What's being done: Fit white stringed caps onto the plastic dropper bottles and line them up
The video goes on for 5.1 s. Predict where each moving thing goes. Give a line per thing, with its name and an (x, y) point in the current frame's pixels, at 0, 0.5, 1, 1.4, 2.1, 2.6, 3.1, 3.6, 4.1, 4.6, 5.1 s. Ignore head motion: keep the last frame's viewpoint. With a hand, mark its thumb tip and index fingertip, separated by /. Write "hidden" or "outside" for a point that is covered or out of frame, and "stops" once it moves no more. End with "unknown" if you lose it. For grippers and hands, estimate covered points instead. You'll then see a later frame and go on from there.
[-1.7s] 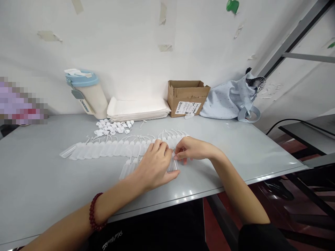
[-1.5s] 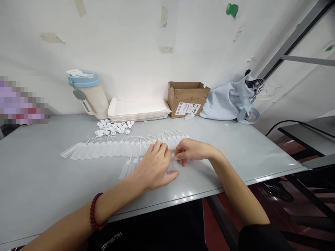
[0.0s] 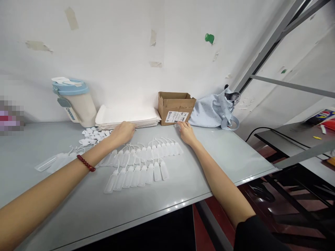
translucent dropper bottle: (178, 125) (179, 127) (152, 139) (140, 150) (139, 151) (139, 150) (139, 153) (139, 155) (148, 148) (147, 150) (141, 154)
thin curved nozzle tip: (133, 134) (134, 135) (134, 136) (130, 143) (132, 146) (133, 142) (131, 145) (135, 142) (146, 132) (144, 135) (137, 139)
small white cap: hidden hidden hidden hidden hidden hidden hidden hidden hidden (119, 135) (140, 144)
left hand: (133, 131)/(136, 131) (134, 127)/(136, 128) (134, 141)/(134, 140) (136, 145)/(137, 145) (138, 146)/(141, 145) (143, 150)/(143, 147) (141, 150)/(144, 149) (144, 150)/(142, 156) (115, 136)/(117, 138) (124, 138)/(124, 137) (141, 141)/(144, 141)
right hand: (182, 131)/(176, 123) (178, 129)/(177, 129) (152, 140)/(155, 136) (143, 151)/(145, 144) (143, 152)/(144, 145) (145, 148)/(146, 143) (145, 148)/(142, 144) (143, 152)/(140, 150) (150, 140)/(150, 146) (149, 141)/(148, 148) (145, 145)/(145, 152)

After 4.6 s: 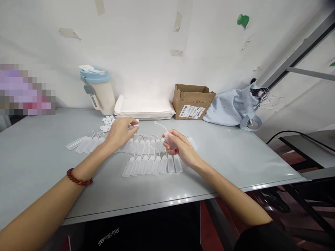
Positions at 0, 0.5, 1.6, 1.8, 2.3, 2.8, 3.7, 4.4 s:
translucent dropper bottle: (170, 140) (165, 143) (168, 146) (167, 146) (167, 147) (166, 149) (166, 148) (164, 150)
thin curved nozzle tip: (162, 126) (155, 129) (155, 129) (156, 130) (156, 131) (157, 133) hidden (148, 139)
small white cap: (136, 124) (158, 134) (161, 137) (161, 138) (160, 139) (160, 141) (159, 141) (156, 146)
left hand: (140, 127)/(140, 127) (159, 131)/(162, 132) (160, 135)/(165, 136) (161, 137)/(164, 136) (161, 139)/(162, 135) (160, 140)/(162, 134) (161, 141)/(159, 139) (159, 148)/(158, 147)
right hand: (168, 132)/(165, 139) (163, 136)/(162, 142) (166, 137)/(161, 145) (164, 138)/(162, 146) (164, 139)/(164, 146) (164, 139)/(160, 149) (162, 139)/(160, 148) (161, 142)/(163, 154)

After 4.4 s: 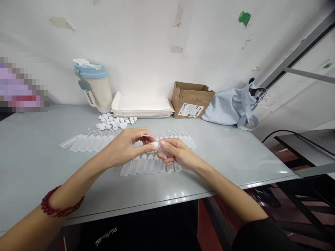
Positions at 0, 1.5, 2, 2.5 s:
translucent dropper bottle: (164, 149) (165, 141) stops
left hand: (158, 147)/(157, 146) (161, 141)/(159, 142) (159, 143)/(159, 148) (158, 141)/(156, 149)
right hand: (160, 141)/(162, 153) (163, 137)/(160, 146) (163, 141)/(159, 144) (162, 142)/(159, 147)

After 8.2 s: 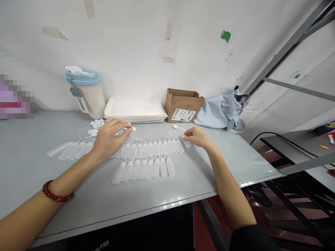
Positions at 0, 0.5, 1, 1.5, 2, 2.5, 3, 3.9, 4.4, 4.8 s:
translucent dropper bottle: (186, 142) (170, 138) (158, 144) (156, 148) (155, 156) (154, 156) (154, 151) (156, 152) stops
small white cap: (129, 128) (154, 142) (155, 142) (158, 145) (160, 144) (156, 143) (155, 140) (155, 141) (152, 145) (150, 147)
left hand: (132, 128)/(133, 130) (154, 138)/(155, 141) (154, 142)/(156, 144) (156, 146)/(160, 143) (159, 166)/(166, 140) (158, 161)/(162, 140) (161, 159)/(162, 137) (159, 154)/(157, 140) (153, 145)/(152, 146) (150, 148)/(154, 146)
right hand: (184, 139)/(183, 137) (166, 139)/(167, 132) (157, 148)/(155, 140) (156, 150)/(157, 140) (159, 150)/(159, 140) (158, 147)/(153, 143) (157, 143)/(150, 141) (155, 145)/(148, 146) (152, 148)/(154, 144) (154, 146)/(155, 143)

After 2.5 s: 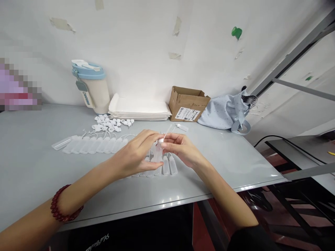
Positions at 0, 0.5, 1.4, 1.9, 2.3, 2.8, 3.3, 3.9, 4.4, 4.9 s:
translucent dropper bottle: (158, 153) (158, 149) (161, 150) (160, 149) (161, 151) (162, 150) (162, 147) (160, 143) stops
small white cap: (161, 141) (160, 138) (159, 139) (156, 143) (154, 145) (154, 147) (154, 146) (152, 142) stops
left hand: (162, 159)/(167, 138) (165, 157)/(168, 135) (164, 152)/(161, 137) (157, 143)/(156, 144) (154, 146)/(158, 143) (154, 148)/(158, 149) (156, 145)/(156, 148) (155, 144)/(153, 144) (155, 140)/(154, 147) (154, 144)/(155, 146)
right hand: (162, 144)/(158, 141) (161, 141)/(155, 138) (160, 142)/(153, 143) (157, 146)/(158, 141) (159, 143)/(159, 141) (159, 141)/(160, 142) (158, 143)/(158, 141) (163, 139)/(164, 149) (163, 143)/(158, 138) (164, 138)/(163, 144)

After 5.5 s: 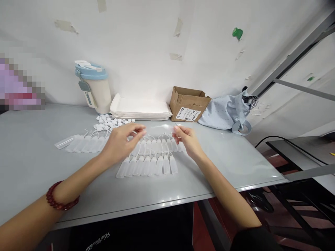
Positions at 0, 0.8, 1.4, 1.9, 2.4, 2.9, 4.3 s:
translucent dropper bottle: (169, 130) (185, 126) stops
small white cap: (161, 130) (180, 124) stops
translucent dropper bottle: hidden (184, 145) (184, 145) (184, 145) (186, 134) (172, 136) (163, 148)
small white cap: hidden hidden hidden (119, 127) (134, 126) (153, 141) (155, 147)
left hand: (145, 132)/(145, 132) (121, 126)/(123, 126) (123, 128)/(121, 130) (128, 126)/(125, 125) (135, 127)/(134, 126) (155, 143)/(154, 142) (157, 146)/(156, 151)
right hand: (175, 126)/(174, 135) (189, 124)/(186, 120) (184, 138)/(185, 140) (185, 155)/(180, 141) (188, 142)/(183, 129) (170, 134)/(168, 131) (158, 152)/(158, 141)

